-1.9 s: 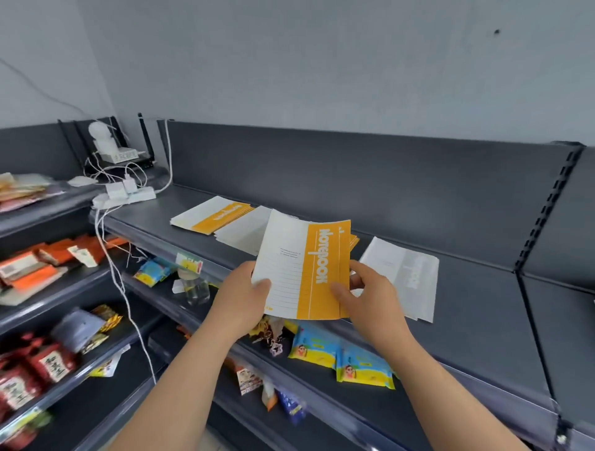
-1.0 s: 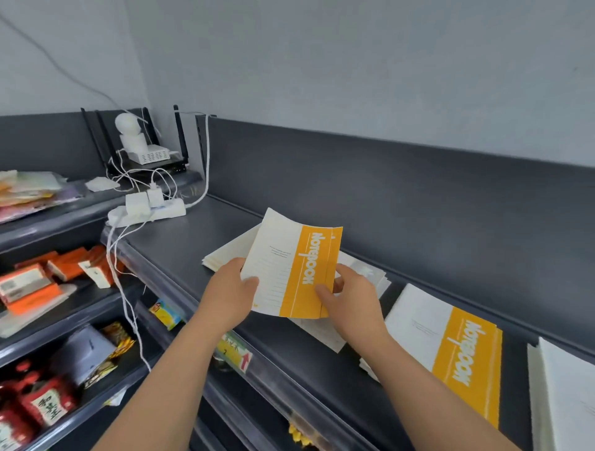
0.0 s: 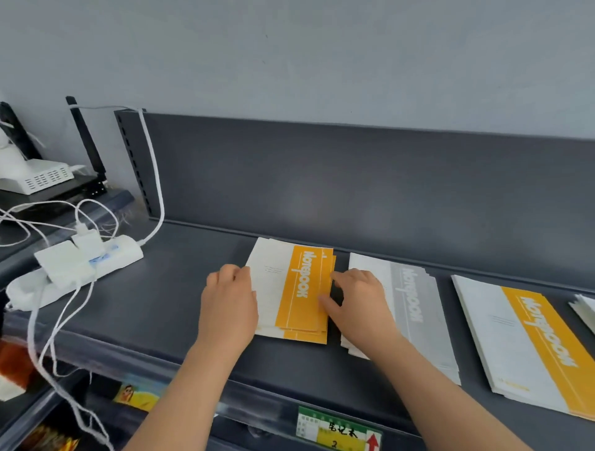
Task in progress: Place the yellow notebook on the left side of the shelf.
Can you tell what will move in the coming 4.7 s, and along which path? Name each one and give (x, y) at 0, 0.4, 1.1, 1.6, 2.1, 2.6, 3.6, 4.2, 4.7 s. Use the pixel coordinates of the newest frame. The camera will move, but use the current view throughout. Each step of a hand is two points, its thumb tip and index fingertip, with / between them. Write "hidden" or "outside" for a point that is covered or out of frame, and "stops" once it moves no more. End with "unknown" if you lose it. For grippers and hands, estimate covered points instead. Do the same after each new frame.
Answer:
yellow and white notebook: (289, 285) (277, 281) stops
left hand: (251, 283)/(247, 265) (345, 279)/(343, 264) outside outside outside outside outside outside outside
right hand: (319, 289)/(330, 284) (409, 295)/(411, 278) outside outside outside outside outside outside outside

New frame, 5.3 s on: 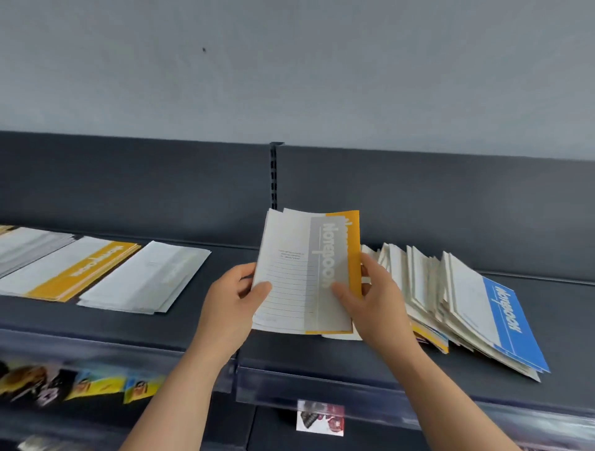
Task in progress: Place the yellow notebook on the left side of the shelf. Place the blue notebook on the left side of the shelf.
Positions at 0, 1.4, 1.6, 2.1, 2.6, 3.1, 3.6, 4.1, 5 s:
yellow and white notebook: (314, 272) (61, 256) (59, 263) (45, 262) stops
gray and white notebook: (302, 273) (58, 257) (59, 262) (7, 234) outside (4, 255) stops
blue and white notebooks: (493, 312) (493, 312) (493, 312) (493, 312) (493, 312) (493, 312) (493, 312) (493, 312) (475, 302)
left hand: (268, 282)/(269, 264) (4, 256)/(19, 244) (7, 259)/(18, 252) outside outside outside (90, 259)/(109, 250) (247, 290)/(260, 281) (404, 262)/(403, 280)
right hand: (334, 280)/(340, 259) (81, 258)/(87, 264) (81, 263)/(89, 270) (10, 245)/(29, 238) outside/(9, 257) (8, 252)/(35, 239) (135, 290)/(167, 273) (312, 345)/(339, 324) (502, 320)/(499, 336)

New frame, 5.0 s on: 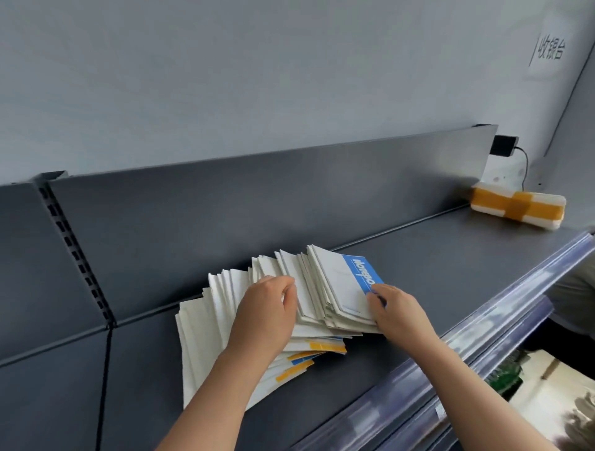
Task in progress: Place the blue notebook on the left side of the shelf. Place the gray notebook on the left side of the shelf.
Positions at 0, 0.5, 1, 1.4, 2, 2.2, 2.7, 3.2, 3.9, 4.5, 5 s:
blue and white notebooks: (349, 283) (332, 288) (323, 294) (303, 282) (124, 370) (40, 424) outside (14, 450) stops
gray and white notebooks: hidden (349, 274) (349, 274) (349, 274) (349, 274) (349, 274) (349, 274) (349, 274) (340, 278) (314, 286) (314, 296)
left hand: (286, 281)/(291, 300) (310, 281)/(310, 294) (304, 287)/(290, 278) (273, 289)/(274, 277) (64, 439)/(80, 383) outside outside outside (261, 293)/(261, 305) (294, 285)/(292, 292) (299, 288)/(297, 283)
right hand: (375, 294)/(376, 307) (356, 299)/(344, 287) (362, 300)/(350, 287) (341, 288)/(336, 270) (178, 351)/(169, 323) (103, 407)/(98, 377) outside/(86, 427) (82, 413)/(102, 368) (346, 287)/(347, 275) (375, 296)/(376, 306) (370, 298)/(357, 298)

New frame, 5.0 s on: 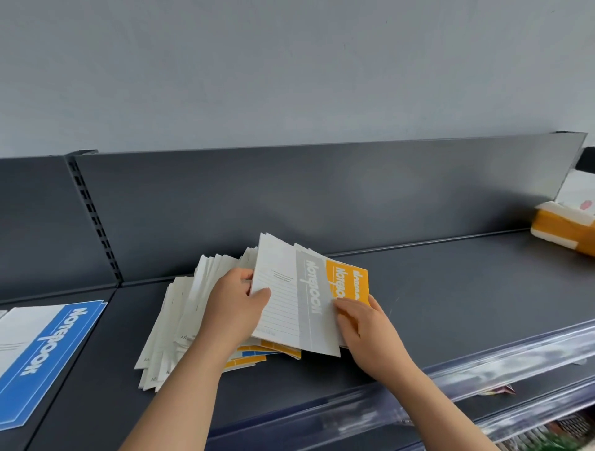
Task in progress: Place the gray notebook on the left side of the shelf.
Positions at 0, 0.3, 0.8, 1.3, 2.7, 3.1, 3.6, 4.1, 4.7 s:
gray and white notebooks: (295, 296) (275, 280) (122, 307) outside outside outside outside stops
left hand: (264, 283)/(265, 277) (233, 282)/(243, 273) (28, 341)/(51, 315) outside outside outside outside outside outside/(21, 343)
right hand: (342, 309)/(331, 307) (310, 292)/(312, 273) (145, 308)/(140, 280) outside outside outside outside outside (101, 385)/(133, 352)

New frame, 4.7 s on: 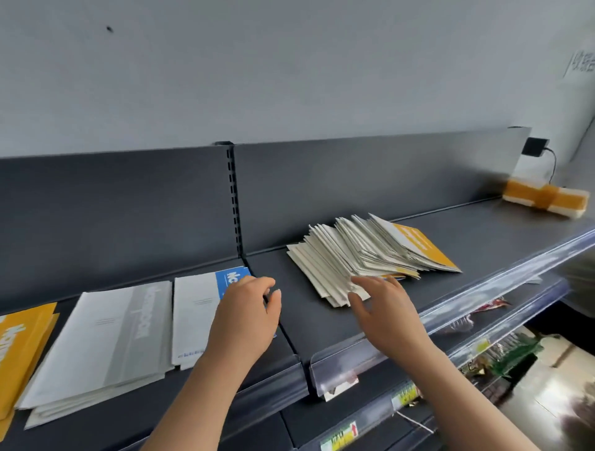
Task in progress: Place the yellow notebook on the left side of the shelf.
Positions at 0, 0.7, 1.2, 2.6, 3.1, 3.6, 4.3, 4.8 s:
yellow and white notebooks: (416, 242) (407, 239) (387, 242) (348, 230) (278, 262) (113, 323) outside (10, 376)
left hand: (274, 284)/(274, 277) (374, 234)/(373, 240) (383, 231)/(381, 242) (358, 231)/(353, 229) (280, 270)/(275, 264) (49, 376)/(60, 344) outside outside
right hand: (351, 290)/(349, 274) (432, 250)/(429, 247) (430, 246)/(416, 247) (416, 235)/(405, 228) (337, 249)/(334, 238) (156, 318)/(160, 293) outside/(14, 355) outside/(5, 375)

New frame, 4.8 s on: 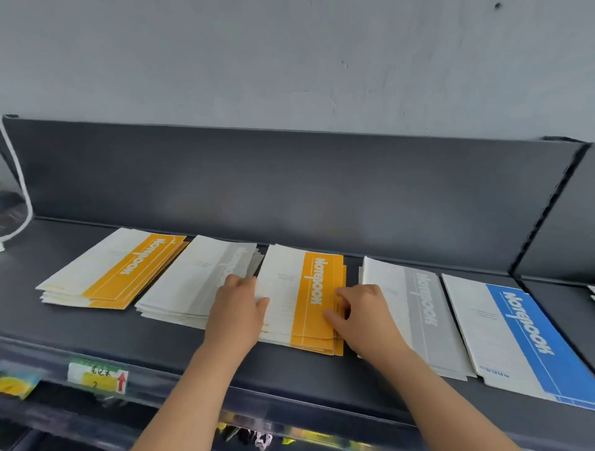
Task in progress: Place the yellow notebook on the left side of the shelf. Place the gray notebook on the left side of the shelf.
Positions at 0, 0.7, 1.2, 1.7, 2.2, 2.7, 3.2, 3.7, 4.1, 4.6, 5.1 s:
yellow and white notebooks: (298, 295) (286, 289) stops
gray and white notebooks: outside outside outside outside outside outside outside outside outside outside (391, 308)
left hand: (266, 289)/(260, 279) (403, 294)/(398, 274) outside outside outside outside outside outside outside outside (338, 340)/(357, 337)
right hand: (324, 304)/(331, 303) (487, 333)/(490, 312) outside outside outside outside outside outside outside outside (442, 331)/(436, 292)

